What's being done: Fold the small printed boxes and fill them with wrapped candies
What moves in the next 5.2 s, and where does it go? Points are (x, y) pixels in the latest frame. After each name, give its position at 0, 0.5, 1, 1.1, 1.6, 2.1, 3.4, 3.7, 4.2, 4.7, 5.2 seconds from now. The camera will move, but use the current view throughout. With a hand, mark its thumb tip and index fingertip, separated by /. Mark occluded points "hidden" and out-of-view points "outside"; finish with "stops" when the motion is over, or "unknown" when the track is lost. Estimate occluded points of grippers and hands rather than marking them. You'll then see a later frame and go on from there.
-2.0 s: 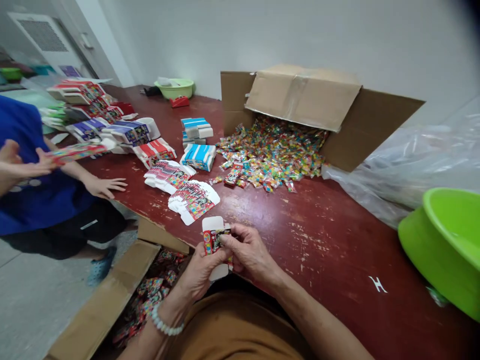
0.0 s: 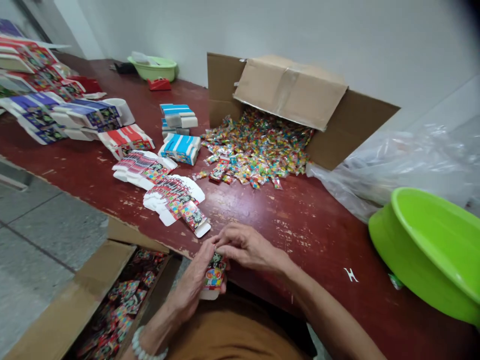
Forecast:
small red printed box: (215, 272) (190, 302) (191, 280) (191, 276) (217, 255) (220, 258) (194, 271) hidden hidden hidden hidden
small red printed box: (195, 218) (195, 218) (195, 218) (195, 218) (195, 218) (195, 218) (195, 218) (196, 218) (205, 260) (199, 261) (210, 259)
colorful wrapped candy: hidden hidden hidden hidden hidden (253, 206) (253, 206) (253, 206) (253, 206) (253, 203) (215, 249)
left hand: (216, 244)/(224, 238) (192, 312)/(197, 290) unknown
right hand: (222, 241)/(220, 246) (250, 190)/(248, 186) (262, 190)/(259, 188) (263, 190)/(259, 188) (258, 195)/(257, 196) (230, 228)/(229, 233) (205, 254)/(201, 249) (207, 223)/(208, 213) (214, 237)/(209, 235) (254, 200)/(252, 201) (216, 242)/(213, 231)

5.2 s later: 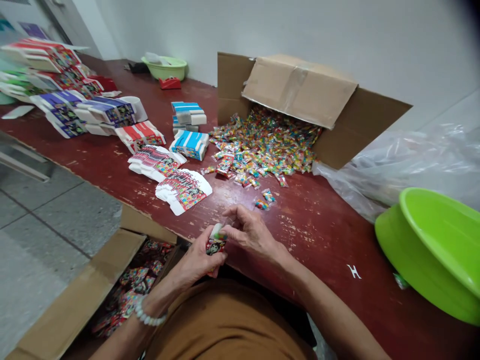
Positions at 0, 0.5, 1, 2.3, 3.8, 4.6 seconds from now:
small red printed box: (215, 245) (214, 250) (216, 252) (215, 259) hidden hidden
small red printed box: (224, 167) (224, 167) (224, 167) (224, 167) (222, 162) (213, 225)
left hand: (229, 254)/(225, 239) (215, 227)/(226, 237) stops
right hand: (222, 230)/(219, 220) (229, 224)/(230, 216) (230, 229)/(226, 221) (220, 237)/(218, 242) (225, 167)/(223, 163) (266, 195)/(269, 195)

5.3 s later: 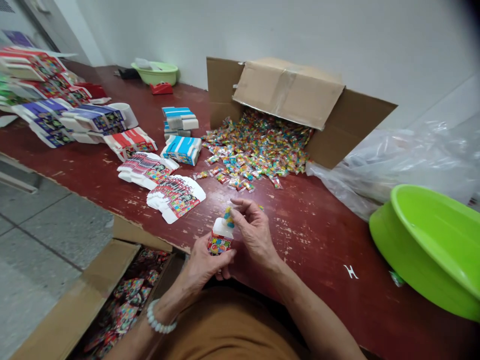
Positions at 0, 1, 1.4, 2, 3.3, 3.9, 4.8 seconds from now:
small red printed box: (220, 244) (221, 242) (222, 244) (219, 262) (210, 262) (209, 258) (207, 266)
left hand: (238, 249)/(229, 245) (240, 248)/(233, 249) (241, 249)/(238, 249) (224, 234)/(232, 247) (213, 230)/(224, 255) (205, 230)/(227, 237) (212, 234)/(223, 260)
right hand: (230, 212)/(232, 203) (232, 224)/(232, 226) (234, 225)/(230, 216) (229, 239)/(222, 237) (215, 247)/(218, 240) (213, 246)/(218, 241) (217, 245)/(215, 251)

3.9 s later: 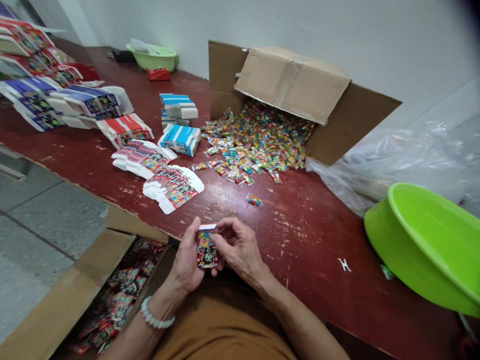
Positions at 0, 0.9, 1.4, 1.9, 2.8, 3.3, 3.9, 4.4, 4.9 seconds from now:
small red printed box: (207, 248) (207, 255) (196, 253) (140, 262) hidden hidden hidden hidden hidden
small red printed box: hidden hidden hidden (171, 199) (180, 197) (199, 252) (207, 222) (213, 242) (206, 243)
left hand: (203, 220)/(225, 228) (210, 225)/(221, 250) unknown
right hand: (211, 237)/(216, 232) (216, 236)/(213, 241) (194, 273)/(193, 228) (169, 251)/(172, 207) (194, 192)/(198, 189) (197, 222)/(194, 214) (214, 212)/(212, 219) (217, 215)/(218, 220) (213, 221)/(214, 223)

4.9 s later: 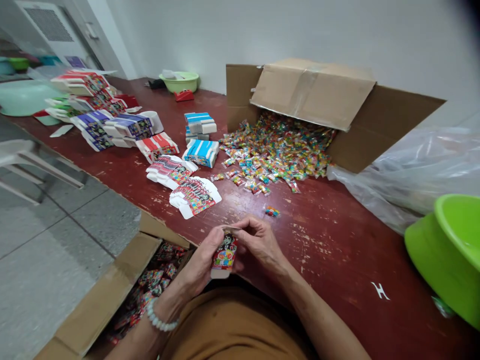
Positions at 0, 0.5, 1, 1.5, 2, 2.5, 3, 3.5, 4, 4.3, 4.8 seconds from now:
small red printed box: (225, 253) (226, 252) (231, 266) (194, 312) (220, 265) (217, 269) (217, 270) (214, 273) hidden hidden hidden
small red printed box: hidden hidden hidden hidden hidden hidden hidden (200, 203) (200, 203) (198, 203) (219, 239)
colorful wrapped candy: (271, 212) (271, 212) (271, 212) (262, 220) (227, 250) hidden hidden hidden hidden hidden hidden
left hand: (227, 230)/(231, 233) (224, 227)/(237, 252) (233, 243)/(239, 236) (197, 326)/(198, 312) (231, 272)/(230, 259) (222, 244)/(233, 254) (213, 231)/(233, 238) (217, 234)/(235, 235) (177, 231)/(167, 216) (194, 218)/(178, 202) (208, 235)/(222, 232)
right hand: (231, 232)/(232, 233) (229, 228)/(233, 233) (238, 234)/(237, 238) (258, 225)/(266, 224) (232, 245)/(228, 239) (225, 256)/(225, 240) (224, 250)/(221, 254) (218, 262)/(217, 261) (213, 201)/(223, 192) (211, 201)/(220, 196) (232, 212)/(233, 212)

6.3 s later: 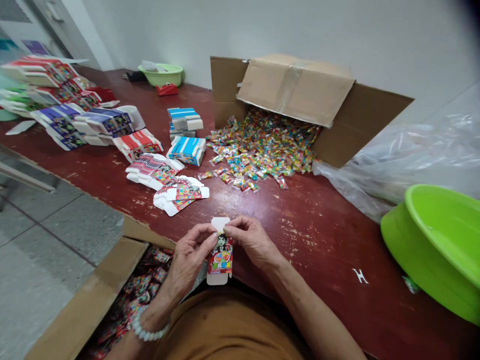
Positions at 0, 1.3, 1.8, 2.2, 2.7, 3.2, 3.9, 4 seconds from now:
small red printed box: (221, 254) (216, 265) (218, 259) (217, 262) (213, 260) (196, 302) (205, 274) (202, 273)
colorful wrapped candy: hidden hidden hidden hidden hidden (252, 193) (213, 261) (208, 260)
left hand: (220, 237)/(217, 233) (228, 250)/(227, 246) (227, 256)/(231, 237) (225, 250)/(230, 241) (219, 243)/(220, 230) (198, 294)/(201, 282) (207, 292)/(214, 265) (210, 288)/(216, 264)
right hand: (223, 230)/(229, 229) (222, 238)/(222, 242) (219, 239)/(221, 239) (223, 240)/(223, 246) (222, 232)/(215, 235) (251, 194)/(256, 193) (218, 262)/(209, 255) (215, 263)/(203, 251)

